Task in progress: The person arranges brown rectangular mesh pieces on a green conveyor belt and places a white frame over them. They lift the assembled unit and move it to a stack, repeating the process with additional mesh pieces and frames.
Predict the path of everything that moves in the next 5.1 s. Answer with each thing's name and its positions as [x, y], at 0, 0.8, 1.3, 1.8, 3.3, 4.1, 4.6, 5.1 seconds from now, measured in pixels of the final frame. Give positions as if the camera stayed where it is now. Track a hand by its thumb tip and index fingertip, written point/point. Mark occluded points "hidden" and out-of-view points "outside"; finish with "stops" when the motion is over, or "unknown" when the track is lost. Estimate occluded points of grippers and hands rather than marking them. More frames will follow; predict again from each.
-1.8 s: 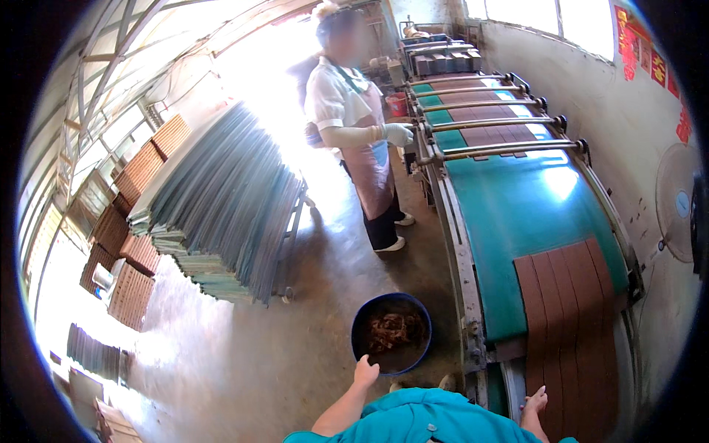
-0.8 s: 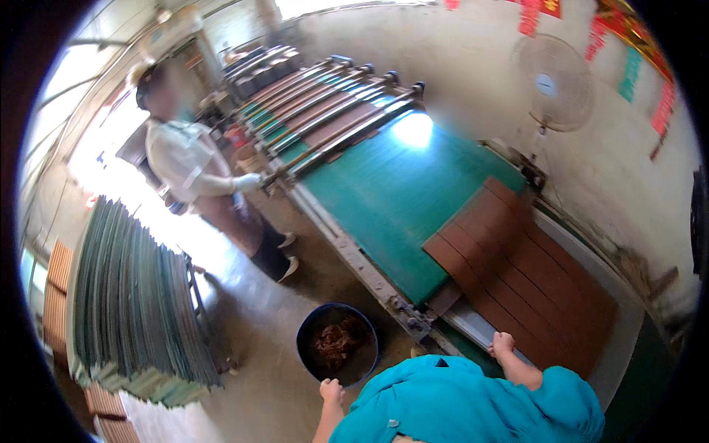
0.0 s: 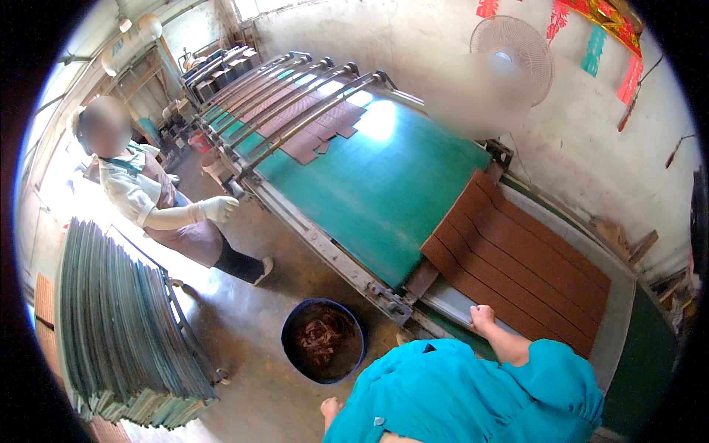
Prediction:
white mesh tray with brown ribbed sheet: [526, 277] [541, 276] [541, 276] [541, 276] [541, 276] [588, 326] [590, 336] [601, 372]
bunch of brown ribbed offcuts: [330, 137] [330, 137] [330, 137] [371, 126] [328, 285] hidden hidden hidden
left hand: [339, 403]/[339, 404] [322, 407]/[327, 406] [302, 262]/[302, 264] [325, 200]/[326, 206] [300, 312]/[287, 306] [552, 248]/[556, 235] [572, 229]/[564, 225] [582, 270]/[572, 276]
right hand: [474, 309]/[473, 318] [488, 327]/[485, 331] [387, 200]/[387, 197] [366, 178]/[370, 169] [329, 314]/[332, 310] [529, 378]/[519, 380] [548, 387]/[533, 394] outside

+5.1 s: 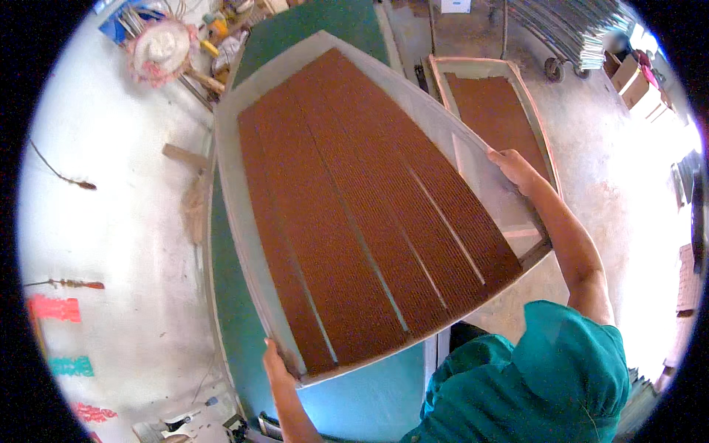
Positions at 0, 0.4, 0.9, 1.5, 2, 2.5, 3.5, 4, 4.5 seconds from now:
white mesh tray with brown ribbed sheet: [357, 210] [464, 258] [559, 198] [545, 114] [512, 134] [503, 131] stops
white-framed mesh tray with brown ribbed sheet: outside outside outside outside outside outside outside [328, 395] [326, 383]
left hand: [269, 343]/[284, 347] [361, 411]/[373, 414] [419, 357]/[416, 352] [446, 176]/[441, 192] [445, 215]/[437, 231] [473, 278]/[465, 290] [536, 386]/[537, 381] [504, 426]/[503, 423] [527, 401]/[526, 400]
right hand: [491, 155]/[490, 174] [576, 233]/[572, 249] [621, 235]/[617, 251] [599, 152]/[600, 164] [564, 193]/[565, 203] [578, 264]/[580, 265] [498, 280]/[503, 277] [413, 374]/[418, 366] [418, 348]/[423, 347]

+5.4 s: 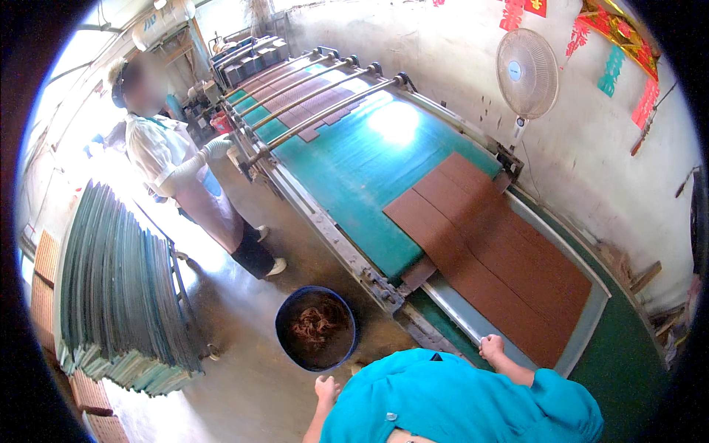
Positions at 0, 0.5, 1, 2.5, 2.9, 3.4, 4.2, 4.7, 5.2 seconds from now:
white-framed mesh tray with brown ribbed sheet: [512, 282] [518, 280] [522, 286] [548, 295] stops
bunch of brown ribbed offcuts: [332, 120] [332, 120] [332, 120] [332, 120] [332, 120] [332, 120] [391, 147] hidden hidden
left hand: [332, 379]/[322, 376] [332, 391]/[323, 388] [321, 396]/[314, 392] [303, 372]/[299, 369] [290, 300]/[284, 296] [340, 196]/[338, 201] [348, 218]/[357, 229] [308, 282]/[308, 278] [463, 270]/[468, 259]
right hand: [484, 339]/[481, 345] [477, 336]/[475, 341] [478, 341]/[476, 346] [456, 356]/[465, 358] [456, 256]/[458, 261] [425, 139]/[428, 140] [353, 241]/[365, 233] [377, 300]/[380, 304] [473, 375]/[468, 374]

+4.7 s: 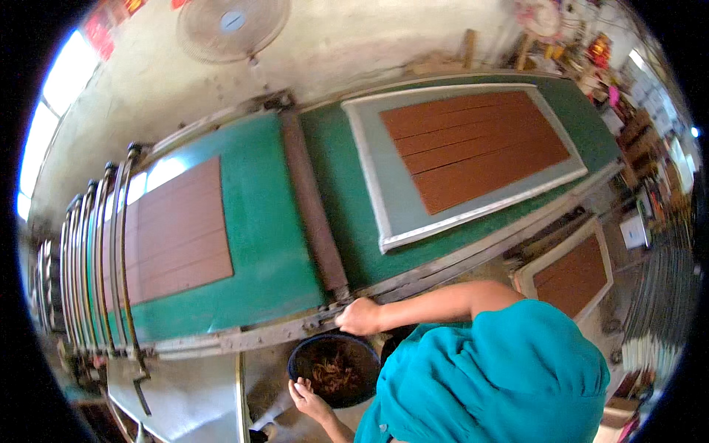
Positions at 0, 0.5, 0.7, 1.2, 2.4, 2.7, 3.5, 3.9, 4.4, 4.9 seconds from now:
white-framed mesh tray with brown ribbed sheet: [471, 150] [471, 150] [471, 150] [487, 146] [567, 252] [588, 283] [600, 289] [574, 282] stops
left hand: [296, 385]/[291, 380] [358, 226]/[349, 213] [388, 135]/[382, 120] [367, 102]/[363, 94] [473, 173]/[465, 187] [533, 203]/[522, 213] [558, 240]/[547, 246] [520, 255]/[506, 257] [457, 312]/[445, 308] [423, 363]/[422, 366]
right hand: [344, 328]/[350, 326] [461, 259]/[457, 262] [448, 236]/[441, 245] [468, 217]/[455, 239] [584, 356]/[573, 357] [582, 377]/[573, 377] [583, 357]/[575, 358] [542, 357]/[533, 361] [509, 384]/[507, 388] [531, 329]/[529, 331]

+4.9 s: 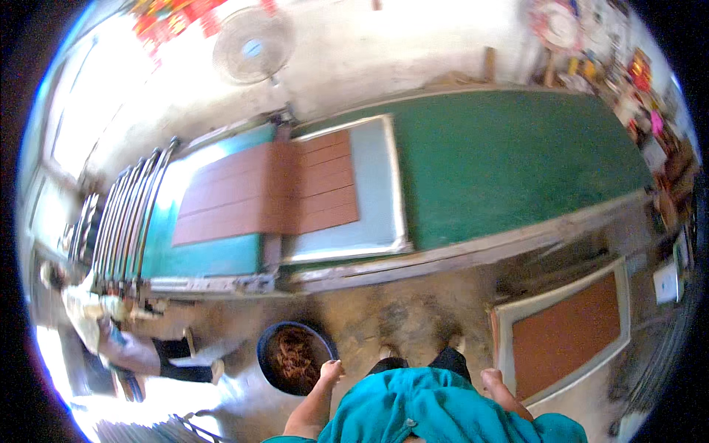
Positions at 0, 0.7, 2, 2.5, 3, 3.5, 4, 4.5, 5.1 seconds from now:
cream-framed mesh tray with brown ribbed sheet: [327, 190] [319, 188] [333, 189] [348, 190] [358, 185] [355, 182] [366, 183] [370, 180] [394, 163]
left hand: [340, 362]/[341, 365] [307, 362]/[311, 363] [325, 377]/[322, 379] [344, 390]/[344, 390] [337, 385]/[336, 383] [267, 377]/[263, 374] outside outside outside
right hand: [482, 373]/[481, 375] [397, 226]/[401, 239] [382, 253]/[389, 258] [398, 253]/[397, 253] [390, 252]/[388, 251] [380, 256]/[381, 258] [372, 259]/[372, 261] [379, 257]/[379, 260] [371, 281]/[373, 282]

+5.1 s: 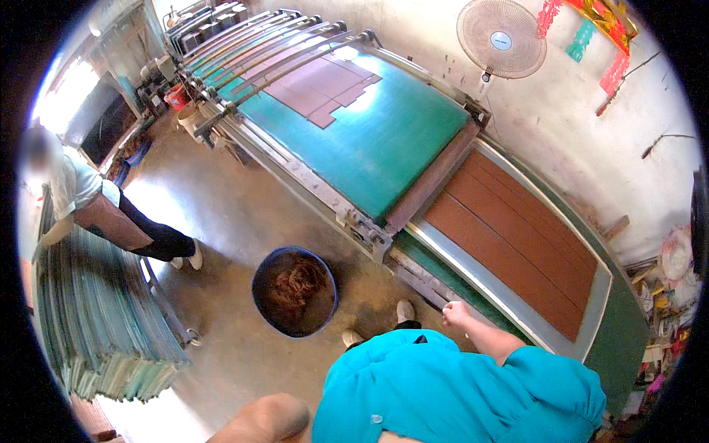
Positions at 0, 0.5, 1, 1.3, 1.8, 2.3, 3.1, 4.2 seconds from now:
cream-framed mesh tray with brown ribbed sheet: [515, 244] [515, 244] [515, 244] [515, 244] [515, 244] [515, 244] [515, 244] [572, 323]
bunch of brown ribbed offcuts: [348, 100] [348, 100] [348, 100] [348, 100] [413, 73] [322, 188] hidden hidden
left hand: outside [182, 312]/[199, 295] [297, 232]/[279, 213] [327, 168]/[321, 177] [347, 157]/[342, 168] [316, 181]/[322, 186] [438, 215]/[444, 193] [555, 222]/[544, 225]
right hand: [445, 310]/[443, 312] [455, 313]/[453, 316] [456, 232]/[458, 235] [398, 154]/[400, 151] [396, 105]/[407, 111] [330, 194]/[337, 185] [489, 319]/[482, 320] [535, 390]/[525, 389]

